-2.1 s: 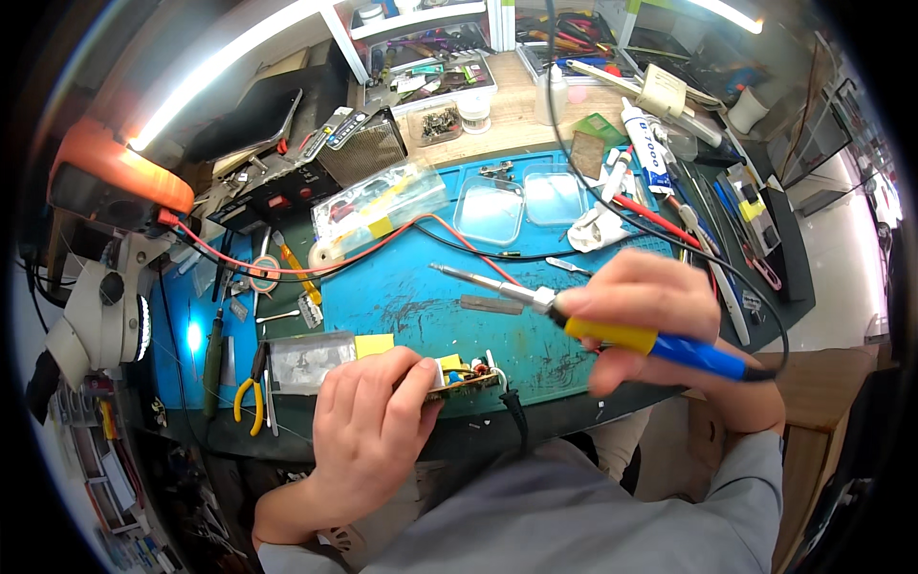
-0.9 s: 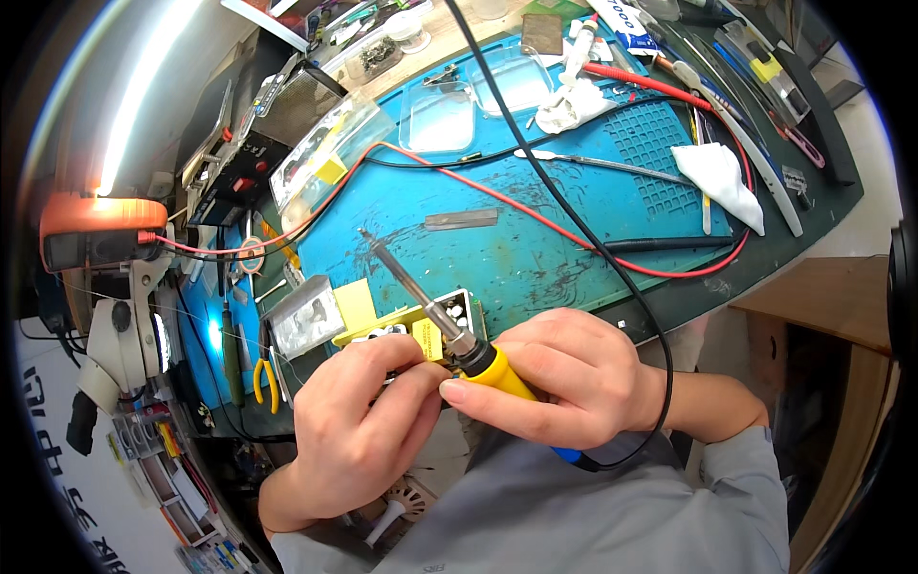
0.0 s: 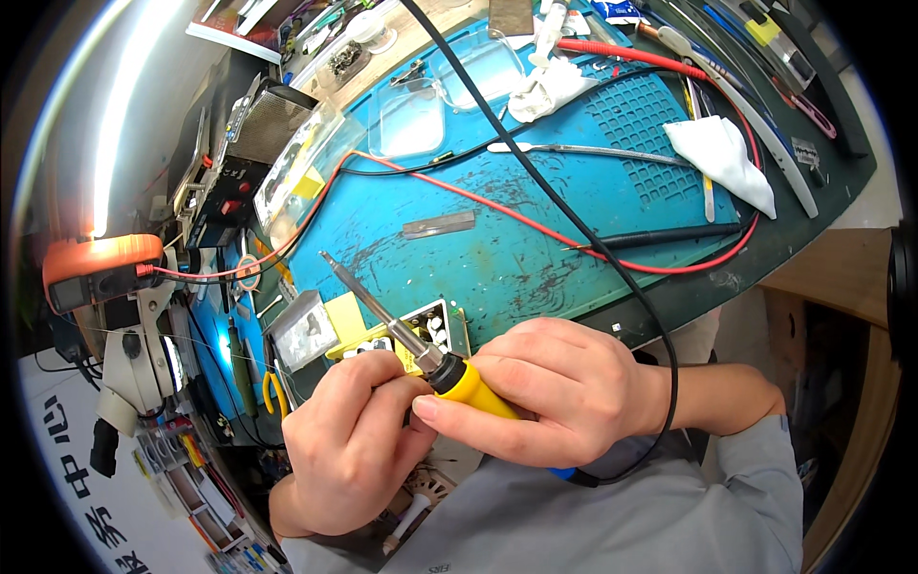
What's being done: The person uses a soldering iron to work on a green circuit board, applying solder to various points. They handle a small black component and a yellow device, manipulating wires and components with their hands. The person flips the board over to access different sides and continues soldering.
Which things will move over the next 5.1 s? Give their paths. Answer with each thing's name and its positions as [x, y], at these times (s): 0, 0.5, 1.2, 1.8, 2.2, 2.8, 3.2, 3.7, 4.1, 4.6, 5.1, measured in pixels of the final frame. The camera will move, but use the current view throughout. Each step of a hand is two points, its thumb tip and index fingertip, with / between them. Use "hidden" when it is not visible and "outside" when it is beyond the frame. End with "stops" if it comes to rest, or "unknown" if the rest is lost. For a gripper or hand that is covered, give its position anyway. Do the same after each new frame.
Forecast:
blue and yellow soldering iron: [459, 383] [455, 379] [454, 380] [453, 380] [452, 380] [453, 378] [454, 376] [454, 375] [459, 374] [433, 304] [421, 260]
green circuit board with attached cables: [397, 343] [398, 341] [398, 340] [399, 338] [398, 339] [398, 338] [398, 337] [399, 338] [402, 336] [371, 343] [368, 332]
left hand: [424, 411]/[416, 384] [423, 407]/[411, 383] [424, 406]/[409, 380] [425, 413]/[410, 386] [428, 411]/[409, 382] [425, 412]/[408, 381] [419, 407]/[409, 382] [417, 400]/[409, 380] [410, 396]/[408, 379] [396, 354]/[378, 322] [383, 334]/[375, 291]
right hand: [477, 404]/[426, 404] [478, 403]/[424, 400] [474, 404]/[425, 400] [480, 401]/[425, 400] [482, 403]/[430, 389] [473, 402]/[422, 395] [482, 402]/[434, 389] [482, 402]/[436, 387] [478, 399]/[432, 383] [436, 334]/[382, 291] [407, 297]/[355, 239]

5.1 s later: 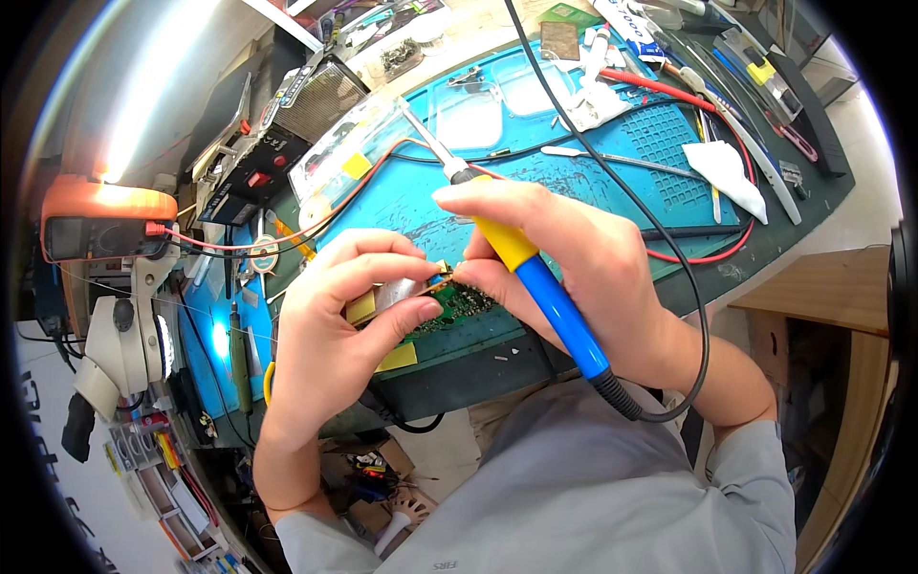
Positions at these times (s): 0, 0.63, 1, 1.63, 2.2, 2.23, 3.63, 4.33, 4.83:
blue and yellow soldering iron: [499, 230] [487, 380] [532, 364] [532, 377] [530, 375] [530, 375] [531, 376] [532, 372] [538, 374]
green circuit board with attached cables: [423, 304] [427, 317] [432, 326] stops
left hand: [427, 313]/[425, 268] [423, 288]/[427, 262] [430, 300]/[432, 270] stops
right hand: [470, 269]/[449, 198] [474, 450]/[467, 355] [497, 395]/[513, 337] [515, 398]/[527, 341] [514, 396]/[523, 338] [514, 396]/[523, 338] [512, 396]/[521, 339] [514, 391]/[525, 336] [520, 399]/[535, 339]

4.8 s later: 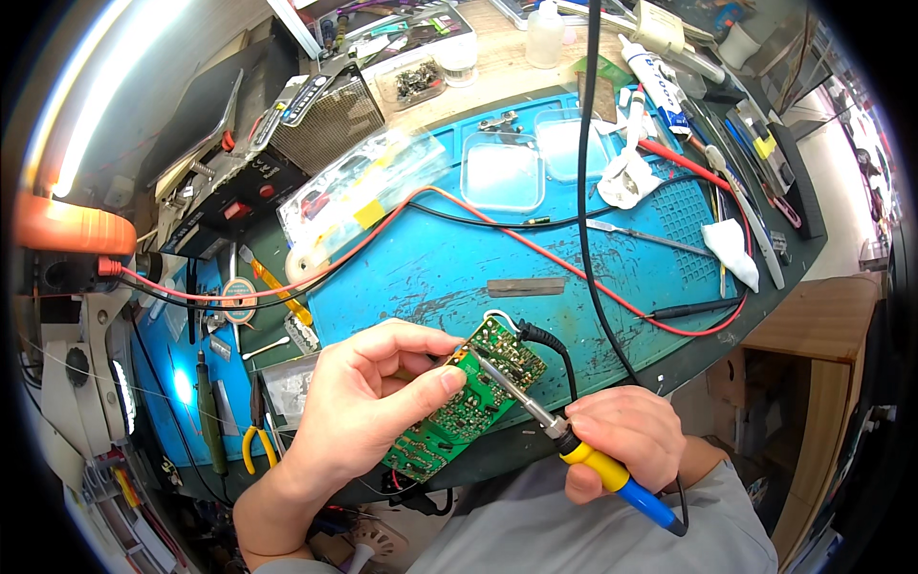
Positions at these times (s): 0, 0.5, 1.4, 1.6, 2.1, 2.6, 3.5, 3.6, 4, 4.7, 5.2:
blue and yellow soldering iron: [578, 452] [573, 454] [563, 456] [564, 459] [603, 470] [608, 471] [597, 446] [598, 441] [616, 396] [606, 387] [603, 388]
green circuit board with attached cables: [459, 402] [456, 402] [444, 406] [442, 407] [420, 415] [401, 422] [409, 411] [412, 397] [443, 409] [470, 442] [470, 442]
left hand: [456, 377]/[454, 346] [455, 383]/[453, 348] [445, 382]/[446, 347] [445, 385]/[444, 346] [427, 388]/[423, 352] [405, 396]/[406, 359] [411, 382]/[414, 347] [407, 374]/[408, 338] [443, 396]/[447, 351] [480, 433]/[489, 398] [476, 429]/[488, 399]

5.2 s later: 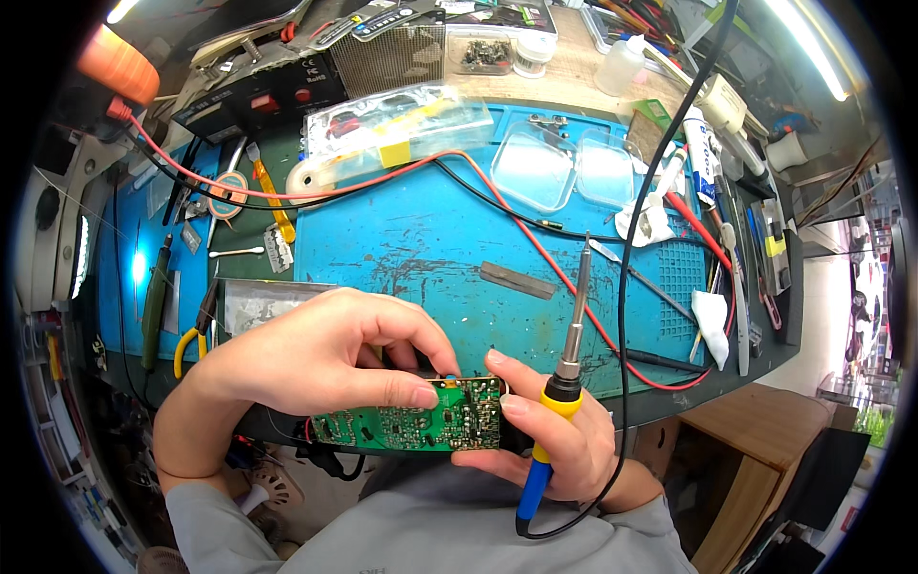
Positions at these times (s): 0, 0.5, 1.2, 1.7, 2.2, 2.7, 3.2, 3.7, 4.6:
blue and yellow soldering iron: [561, 403] [560, 404] [561, 403] [595, 371] [622, 402] [638, 433] [620, 448] [595, 498] [552, 478]
green circuit board with attached cables: [409, 416] [407, 416] [409, 416] [448, 394] [442, 394] stops
thin solder wire: hidden hidden hidden [284, 411] [284, 411] [286, 405] [288, 399] [290, 395] [341, 392]
left hand: [424, 404]/[443, 378] [420, 403]/[440, 376] [421, 400]/[444, 375] [378, 279]/[389, 299] [195, 154]/[285, 189] [330, 414]/[316, 345] [298, 458]/[287, 438] [279, 405]/[275, 388] [322, 384]/[322, 382]
right hand: [465, 456]/[500, 397] [466, 458]/[496, 399] [466, 456]/[496, 398] [498, 437]/[544, 365] [536, 488]/[604, 383] [627, 506]/[670, 402] [581, 493]/[635, 424] [563, 535]/[594, 467] [537, 481]/[553, 454]

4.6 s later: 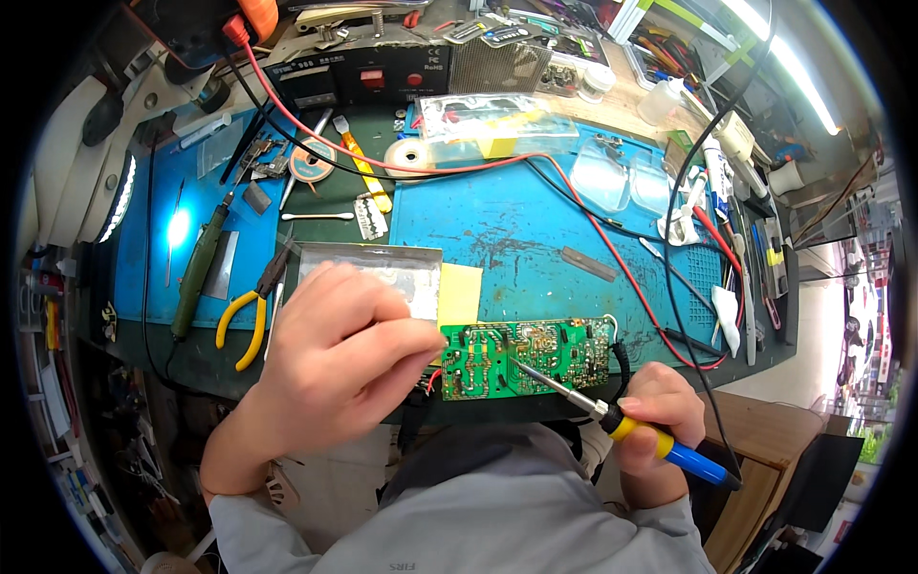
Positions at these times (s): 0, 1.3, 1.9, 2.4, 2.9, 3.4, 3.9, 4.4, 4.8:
blue and yellow soldering iron: [625, 428] [581, 459] [571, 454] [571, 451] [570, 446] stops
thin solder wire: [442, 353] [420, 414] [425, 406] stops
left hand: [413, 349]/[429, 340] [406, 408]/[402, 403] stops
right hand: [614, 431]/[624, 407] [580, 475]/[583, 440] [573, 467]/[573, 433] [573, 460]/[575, 431] [570, 447]/[573, 428] [570, 441]/[572, 423] stops

